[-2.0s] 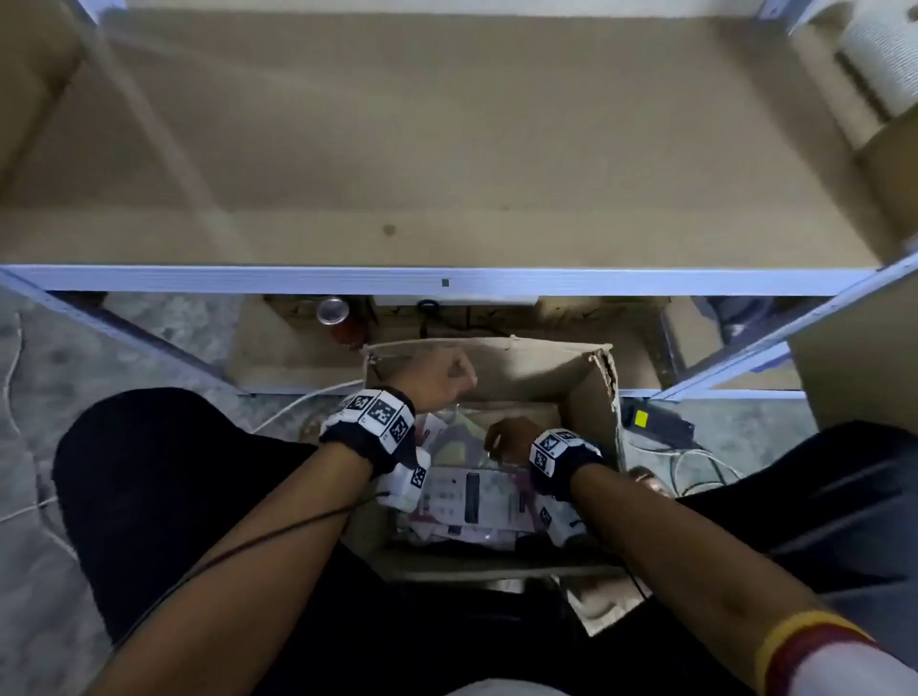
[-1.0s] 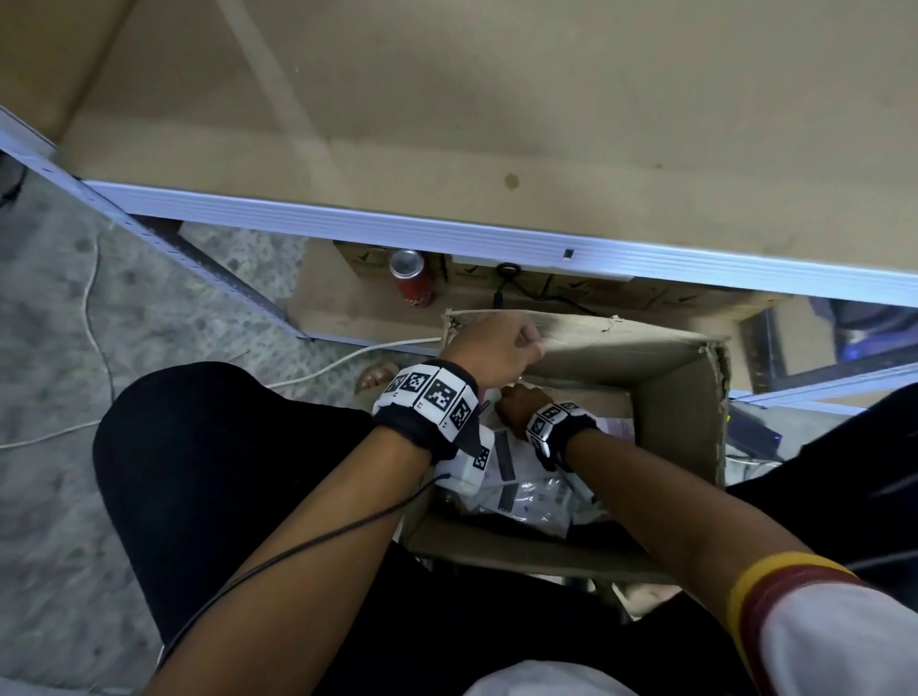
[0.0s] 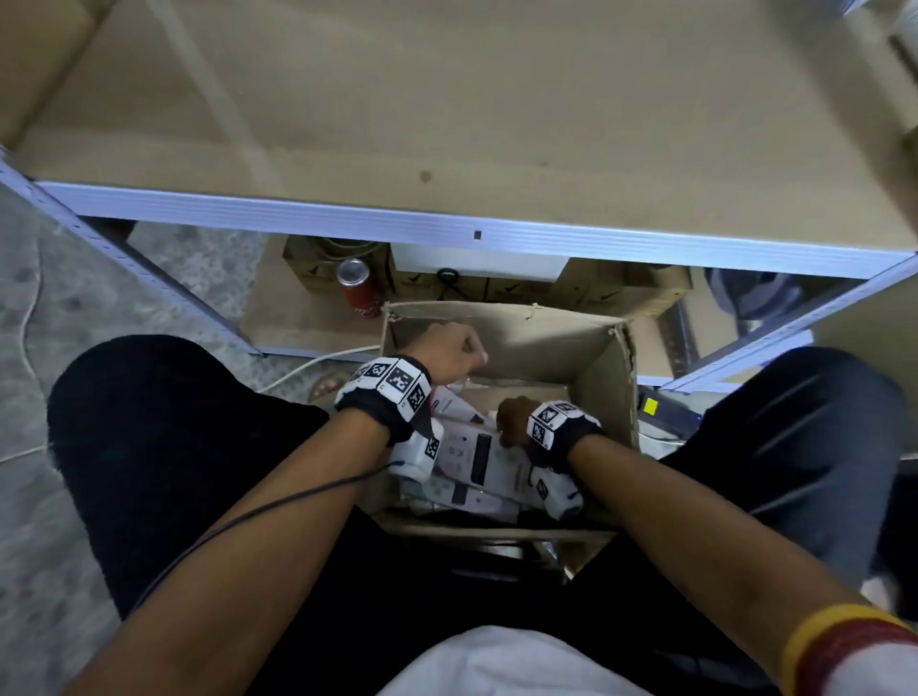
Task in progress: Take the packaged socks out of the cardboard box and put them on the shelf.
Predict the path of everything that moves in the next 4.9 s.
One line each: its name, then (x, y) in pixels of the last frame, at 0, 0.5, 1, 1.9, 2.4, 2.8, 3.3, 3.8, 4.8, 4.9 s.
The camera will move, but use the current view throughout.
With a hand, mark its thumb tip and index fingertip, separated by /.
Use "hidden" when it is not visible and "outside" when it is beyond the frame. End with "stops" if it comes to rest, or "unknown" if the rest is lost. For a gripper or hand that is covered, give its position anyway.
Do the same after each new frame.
pink and white sock packs: (480, 461) (542, 379) (538, 375) (534, 362) (527, 364) (536, 373) (585, 367) (711, 284) (471, 84) (448, 77)
teal and white sock packs: hidden (483, 484) (483, 484) (493, 459) (495, 469) (519, 469) (552, 438) (543, 255) (377, 62) (358, 55)
left hand: (486, 357)/(482, 362) (482, 411)/(477, 411) (458, 463)/(477, 410) (466, 419)/(472, 414) (475, 438)/(481, 425) (501, 437)/(503, 430) (543, 385)/(538, 376) (499, 194)/(499, 191) (331, 56)/(328, 76) (315, 49)/(310, 72)
right hand: (508, 443)/(511, 421) (573, 358)/(573, 359) (562, 360)/(564, 361) (554, 345)/(557, 347) (547, 343)/(550, 343) (565, 346)/(556, 334) (605, 337)/(603, 330) (737, 216)/(735, 212) (502, 91)/(524, 87) (478, 83)/(498, 77)

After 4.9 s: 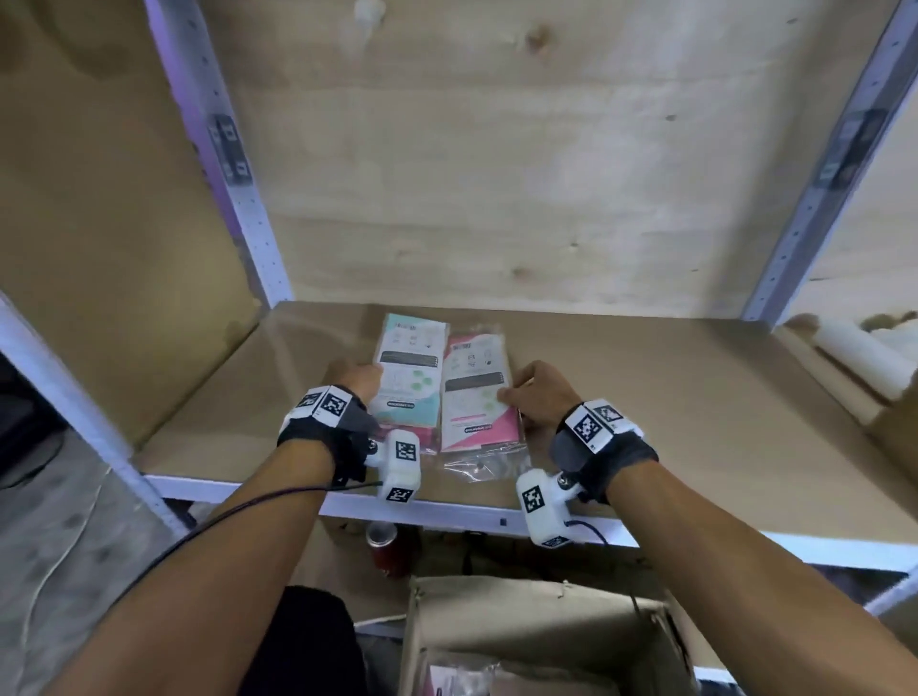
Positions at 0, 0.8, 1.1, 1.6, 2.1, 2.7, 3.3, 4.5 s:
pink and white sock packs: (476, 390) (367, 342) (369, 345) (369, 345) (369, 345) (369, 345) hidden hidden
teal and white sock packs: (410, 370) (320, 329) (313, 337) (313, 337) (313, 337) (313, 337) hidden hidden
left hand: (380, 369)/(373, 380) (303, 327)/(294, 333) (316, 329)/(316, 337) (496, 464)/(495, 486) (528, 640)/(539, 663) (487, 646)/(503, 678) (490, 659)/(499, 681) outside
right hand: (499, 393)/(514, 387) (389, 354)/(400, 346) (439, 367)/(424, 363) (614, 558)/(610, 564) outside outside outside/(556, 673) outside

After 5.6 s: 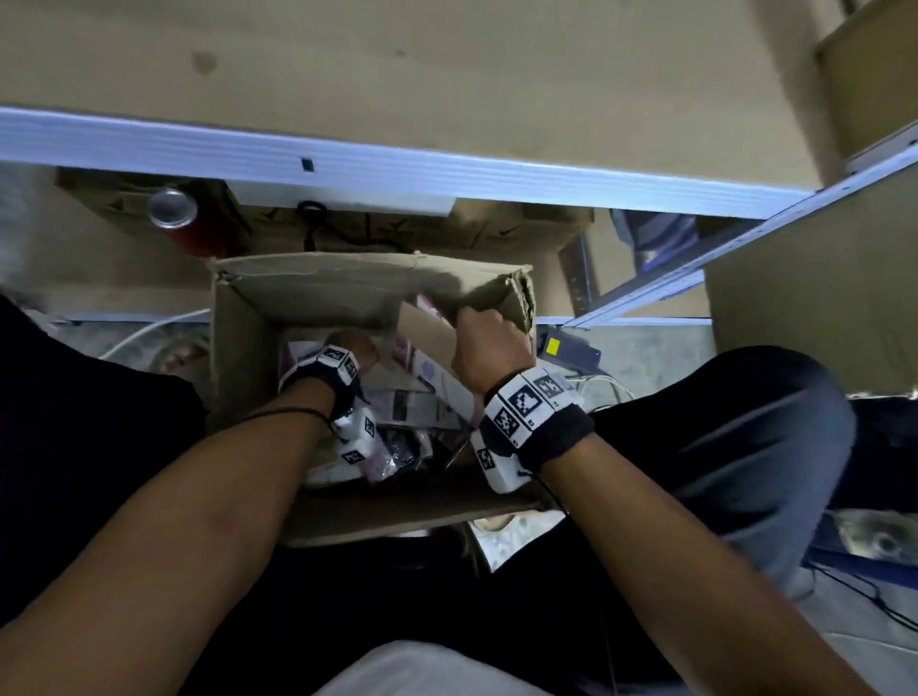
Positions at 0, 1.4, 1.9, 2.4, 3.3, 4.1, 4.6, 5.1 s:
beige sock packs with pink label: (438, 359) (442, 373) (438, 372) (407, 360) (442, 333) outside outside outside
white sock pack with green label: (409, 402) (381, 398) (396, 411) (377, 415) (340, 446) (201, 4) outside outside
left hand: (372, 345)/(363, 344) (381, 375)/(379, 367) (368, 395)/(370, 384) (369, 395)/(365, 381) (328, 323)/(328, 330) outside outside outside
right hand: (467, 345)/(465, 330) (461, 355)/(463, 346) (462, 361)/(465, 352) (433, 352)/(431, 335) (485, 325)/(472, 307) outside outside outside

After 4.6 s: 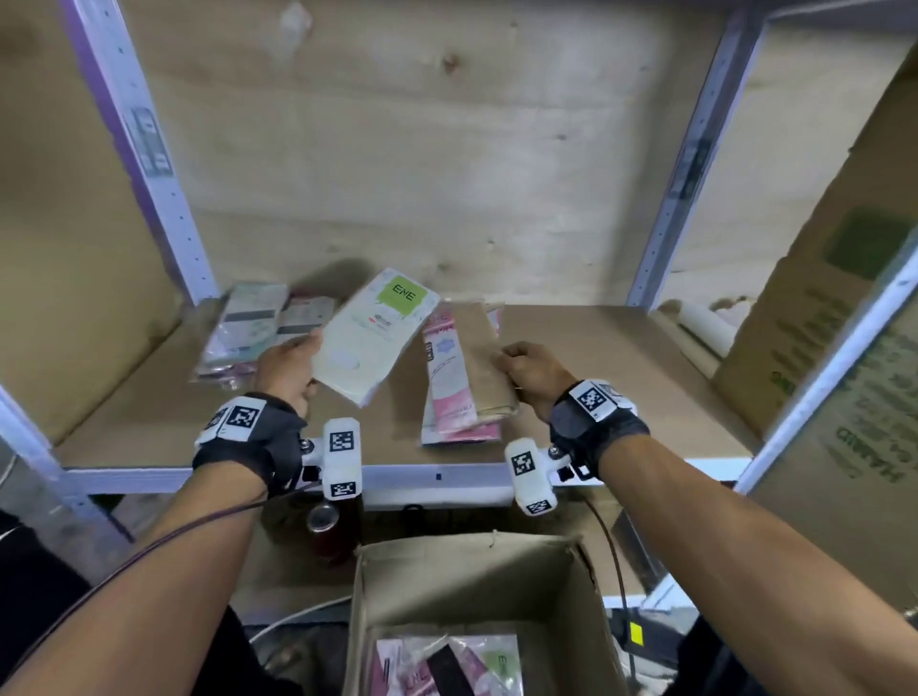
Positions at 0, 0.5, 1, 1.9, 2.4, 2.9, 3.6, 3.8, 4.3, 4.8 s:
beige sock packs with pink label: (465, 370) (347, 329) (312, 330) (314, 323) (314, 323) (314, 323) hidden hidden hidden hidden
white sock pack with green label: (373, 334) (276, 303) (249, 325) (247, 329) (247, 329) (247, 329) hidden hidden hidden hidden
black sock pack with pink label: (442, 672) (442, 672) (442, 672) (442, 672) (442, 672) (442, 672) (442, 672) outside outside outside
left hand: (319, 331)/(325, 341) (225, 310)/(229, 311) (209, 331)/(209, 329) (345, 348)/(340, 344) (462, 504)/(460, 532) (449, 606)/(451, 627) (425, 632)/(420, 658) (424, 631)/(426, 661) (424, 622)/(427, 640) (417, 616)/(416, 634)
right hand: (492, 361)/(492, 362) (377, 321)/(372, 323) (329, 325)/(338, 324) (425, 379)/(423, 384) (529, 532)/(531, 539) (516, 610)/(517, 620) (483, 673)/(493, 692) (452, 671)/(468, 672) (452, 677)/(471, 664) outside/(449, 688)

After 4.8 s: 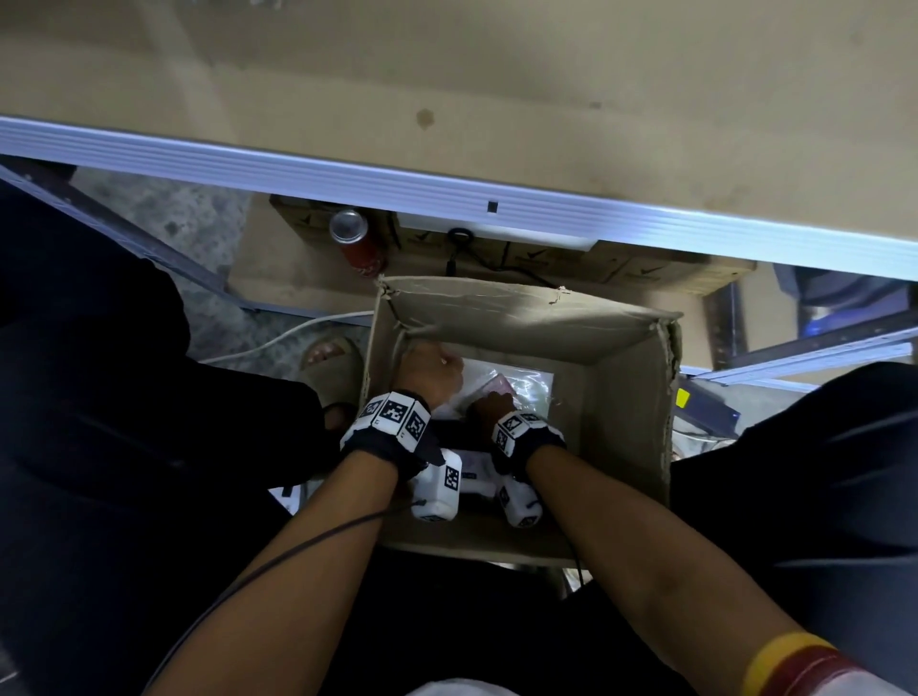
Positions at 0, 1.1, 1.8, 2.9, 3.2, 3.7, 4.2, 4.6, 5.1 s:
black sock pack with pink label: (469, 445) (470, 455) (486, 450) (552, 372) (549, 372) (547, 375) (532, 380) (514, 376) (559, 389)
cream sock packs with green label: hidden hidden hidden (495, 464) (490, 480) (484, 472) (488, 479) (494, 455) (524, 431)
left hand: (449, 354)/(448, 368) (452, 367)/(449, 374) (454, 373)/(451, 386) (464, 439)/(478, 419) (457, 448)/(480, 422) (457, 429)/(462, 419) (468, 449)/(479, 428) (480, 429)/(477, 415) (494, 399)/(508, 411)
right hand: (471, 426)/(477, 406) (471, 433)/(471, 417) (507, 423)/(499, 403) (586, 376)/(588, 373) (582, 376)/(581, 375) (573, 381)/(575, 378) (564, 377)/(563, 372) (559, 365)/(554, 353) (594, 358)/(587, 350)

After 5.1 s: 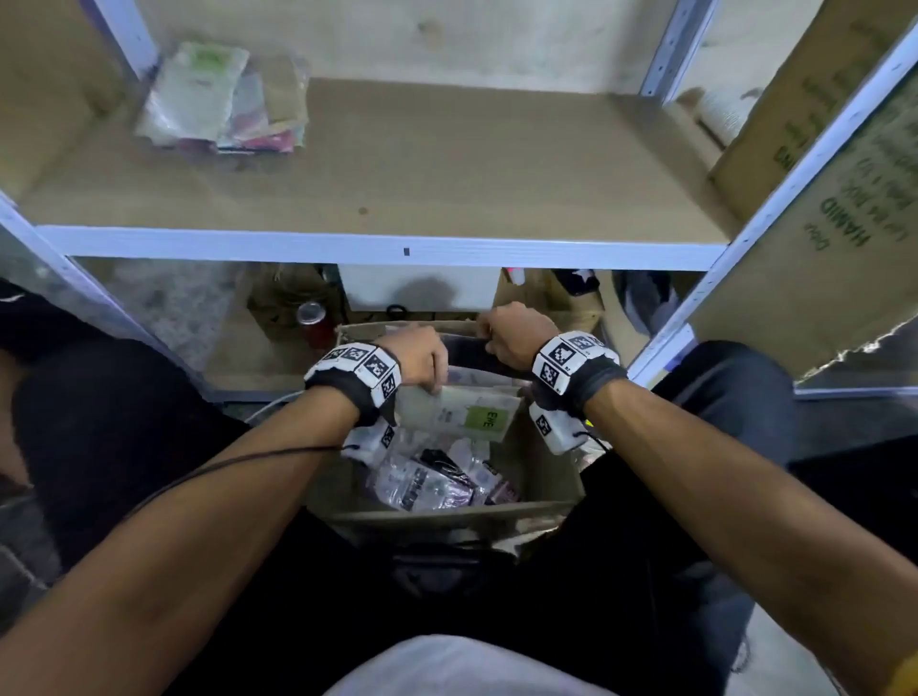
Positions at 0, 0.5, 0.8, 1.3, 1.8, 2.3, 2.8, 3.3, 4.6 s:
black sock pack with pink label: (466, 356) (503, 273) (546, 253) (476, 163) (389, 116) (288, 71) (261, 80) stops
cream sock packs with green label: (456, 412) (454, 329) (424, 229) (364, 145) (289, 93) (184, 67) (195, 91) (186, 82) (186, 82)
left hand: (429, 384)/(440, 390) (434, 308)/(434, 300) (383, 212)/(382, 203) (325, 140)/(325, 137) (252, 82)/(245, 76) (137, 43)/(147, 53) (142, 67)/(134, 84) (135, 47)/(138, 63) (416, 381)/(411, 403)
right hand: (491, 345)/(485, 341) (547, 275)/(541, 265) (566, 225)/(567, 216) (514, 173)/(509, 177) (425, 122)/(423, 127) (324, 76)/(320, 82) (282, 78)/(295, 100) (304, 90)/(306, 94) (461, 391)/(465, 405)

